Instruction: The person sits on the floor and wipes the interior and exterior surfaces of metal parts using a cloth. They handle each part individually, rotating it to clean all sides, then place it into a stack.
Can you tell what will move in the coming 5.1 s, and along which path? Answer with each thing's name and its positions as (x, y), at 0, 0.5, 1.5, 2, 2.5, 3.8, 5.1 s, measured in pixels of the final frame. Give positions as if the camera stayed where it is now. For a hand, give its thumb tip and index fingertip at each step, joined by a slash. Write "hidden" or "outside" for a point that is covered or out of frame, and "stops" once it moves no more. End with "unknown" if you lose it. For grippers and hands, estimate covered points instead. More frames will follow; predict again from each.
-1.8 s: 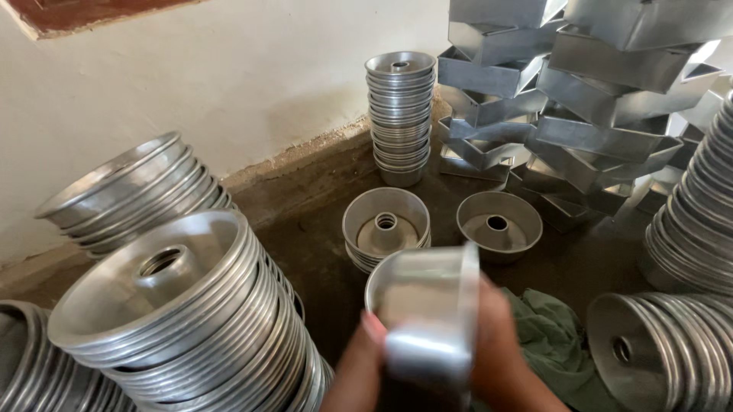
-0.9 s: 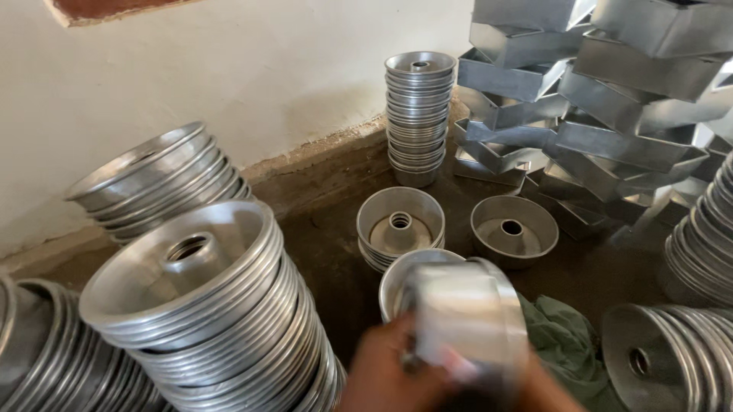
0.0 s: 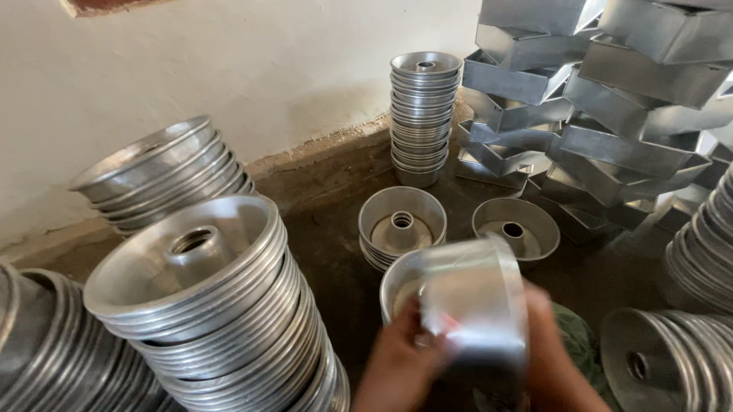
aluminum ring cake pan: (473, 315) (511, 337) (410, 315) (411, 314) (420, 304) (427, 287) (448, 332)
black and white checkered cloth: hidden hidden (518, 298) (479, 312) (450, 323) (451, 338) (502, 294)
left hand: (465, 346)/(450, 313) (511, 380)/(487, 328) (371, 329)/(386, 304) (400, 345)/(401, 317) (384, 312)/(389, 298) (389, 285)/(399, 286) (419, 333)/(434, 323)
right hand: (476, 323)/(471, 311) (492, 333)/(486, 332) (531, 300)/(518, 312) (423, 348)/(411, 315) (418, 306)/(422, 278) (459, 302)/(457, 285) (496, 288)/(499, 264)

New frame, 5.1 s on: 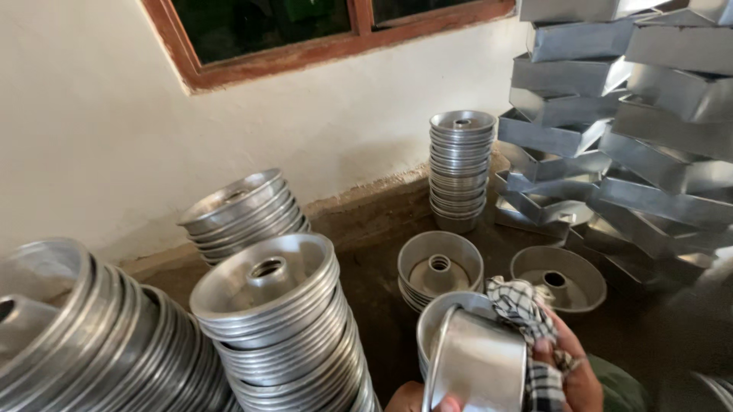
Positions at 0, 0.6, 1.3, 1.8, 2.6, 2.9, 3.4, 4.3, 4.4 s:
aluminum ring cake pan: (478, 364) (443, 244) (255, 264) stops
aluminum ring cake pan: (441, 317) (441, 317) (441, 317) (484, 340) (496, 328) (514, 312) (513, 331) (516, 333) (520, 331)
black and white checkered cloth: (529, 326) (541, 353) (566, 348) (517, 379) (517, 377) (542, 374) (551, 386) (540, 378) (540, 375)
left hand: (450, 364)/(465, 357) (419, 331)/(427, 309) (455, 329)/(433, 298) (421, 334)/(406, 327) (422, 305)/(405, 300) (399, 285)/(410, 293) (401, 310)/(409, 318) (416, 327)/(414, 334) (417, 326)/(415, 331)
right hand: (522, 319)/(525, 298) (560, 310)/(552, 304) (574, 315)/(565, 323) (498, 340)/(509, 345) (511, 339)/(514, 331) (530, 338)/(530, 327) (535, 350)/(540, 348) (531, 339)/(532, 332) (531, 337)/(533, 330)

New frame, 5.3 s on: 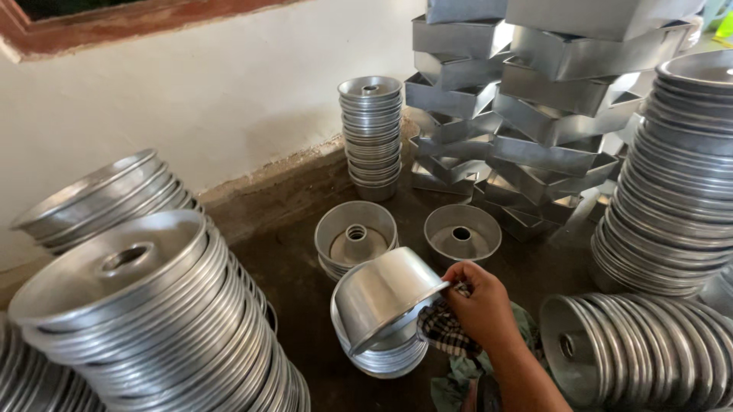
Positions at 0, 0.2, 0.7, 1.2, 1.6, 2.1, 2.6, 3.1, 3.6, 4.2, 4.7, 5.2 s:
aluminum ring cake pan: (389, 298) (385, 291) (385, 291) (383, 292) (383, 292) (384, 293) (385, 291) (385, 291) (387, 292) (386, 292) (388, 292) (374, 293)
black and white checkered cloth: (444, 326) (436, 321) (431, 311) (428, 311) (429, 312) (429, 311) (431, 311) (430, 312) (431, 312) (429, 312) (433, 311) (435, 300)
left hand: (497, 376)/(505, 363) (504, 370)/(518, 365) (506, 382)/(529, 384) (493, 371)/(522, 376) (479, 355)/(497, 344) (486, 369)/(491, 349) (483, 359)/(506, 356) (472, 350)/(497, 350) (475, 361)/(499, 360) (478, 351)/(506, 360) (443, 362)/(425, 308) (376, 325)/(345, 278)
right hand: (443, 288)/(447, 282) (438, 277)/(445, 271) (437, 269)/(444, 260) (436, 270)/(443, 263) (437, 270)/(444, 262) (437, 271)/(443, 264) (439, 270)/(445, 262) (439, 271)/(444, 262) (440, 272)/(445, 263) (438, 273)/(445, 264) (441, 274)/(446, 263) (445, 261)/(456, 255)

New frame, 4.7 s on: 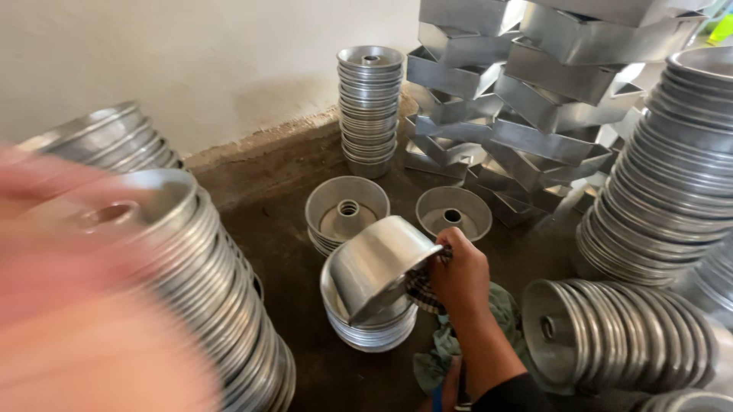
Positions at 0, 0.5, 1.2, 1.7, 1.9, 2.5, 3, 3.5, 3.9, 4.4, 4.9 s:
aluminum ring cake pan: (383, 268) (374, 273) (376, 294) (366, 300) (418, 307) (418, 297) (408, 298) (396, 305) (354, 293) (391, 295) (402, 297)
black and white checkered cloth: (424, 290) (427, 280) hidden hidden hidden hidden hidden hidden (409, 232) (443, 300) (493, 277)
left hand: (435, 339)/(419, 286) (368, 301)/(337, 252) (366, 309)/(367, 286) (358, 301)/(364, 286) (396, 332)/(390, 311) (400, 330)/(385, 298) (390, 333)/(372, 293) (366, 348)/(361, 305) (315, 300)/(325, 280) (361, 321)/(363, 287) (287, 281)/(326, 271)
right hand: (434, 254)/(440, 243) (439, 241)/(450, 235) (374, 301)/(374, 291) (365, 321)/(364, 306) (413, 304)/(411, 295) (406, 297)/(404, 286) (389, 301)/(385, 287) (384, 321)/(374, 309) (396, 299)/(391, 272) (453, 291)/(450, 271) (458, 289)/(456, 275)

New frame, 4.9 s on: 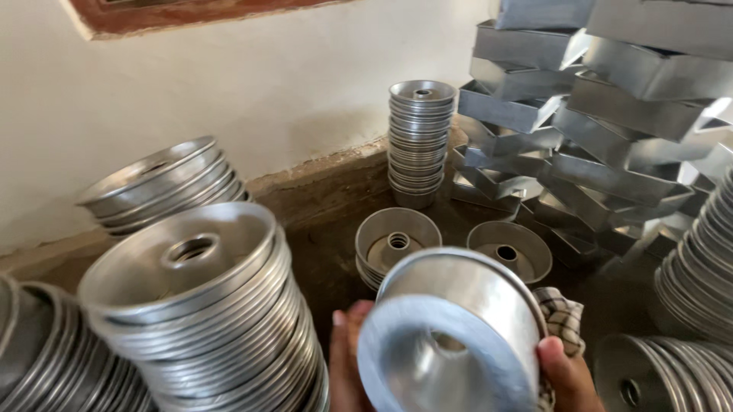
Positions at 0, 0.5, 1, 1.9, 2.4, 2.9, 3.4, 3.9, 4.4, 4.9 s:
aluminum ring cake pan: (452, 338) (429, 310) (423, 324) (442, 336) (476, 325) (187, 215) (182, 242) stops
aluminum ring cake pan: (390, 311) (390, 311) (390, 311) (390, 311) (390, 311) (390, 311) (426, 321) (429, 322) (433, 322) (440, 301)
black and white checkered cloth: (559, 324) (517, 322) (463, 298) (479, 303) (490, 313) (502, 322) (501, 332) (485, 361) (486, 365) (509, 355)
left hand: (340, 314)/(378, 305) (342, 328)/(398, 310) (435, 375)/(451, 346) (416, 365)/(439, 344) (487, 393)/(483, 365) (216, 259)/(192, 237) (412, 330)/(390, 309) (395, 340)/(377, 326) (390, 339)/(379, 326) (356, 305)/(368, 305)
right hand: (519, 335)/(513, 318) (479, 327)/(481, 303) (462, 339)/(448, 316) (481, 317)/(482, 292) (519, 311)/(507, 310) (538, 304)/(508, 303) (499, 296)/(499, 303) (470, 328)/(486, 318) (481, 329)/(489, 298) (499, 313)/(503, 306)

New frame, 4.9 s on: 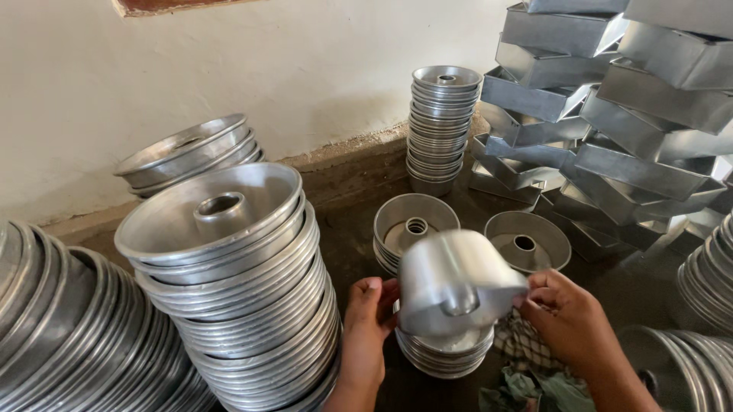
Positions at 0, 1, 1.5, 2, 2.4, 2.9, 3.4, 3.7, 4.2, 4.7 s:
aluminum ring cake pan: (458, 284) (458, 298) (456, 297) (450, 298) (444, 297) (442, 298) (443, 299) (443, 298) (473, 329) (427, 313)
black and white checkered cloth: (523, 340) (526, 353) (524, 352) (521, 353) (513, 354) (514, 357) (514, 356) (512, 353) (534, 366) (469, 301)
left hand: (374, 284)/(385, 285) (386, 287)/(395, 293) (388, 289)/(396, 293) (383, 292)/(392, 293) (378, 293)/(384, 294) (376, 291)/(381, 296) (378, 295)/(383, 296) (376, 292)/(382, 294) (440, 362)/(444, 317) (400, 314)/(402, 307)
right hand: (516, 300)/(520, 293) (516, 316)/(522, 310) (516, 315)/(518, 307) (514, 317)/(516, 305) (506, 320)/(511, 305) (504, 318)/(514, 305) (504, 316)/(516, 305) (506, 310)/(517, 304) (523, 290)/(524, 285) (469, 328)/(459, 299)

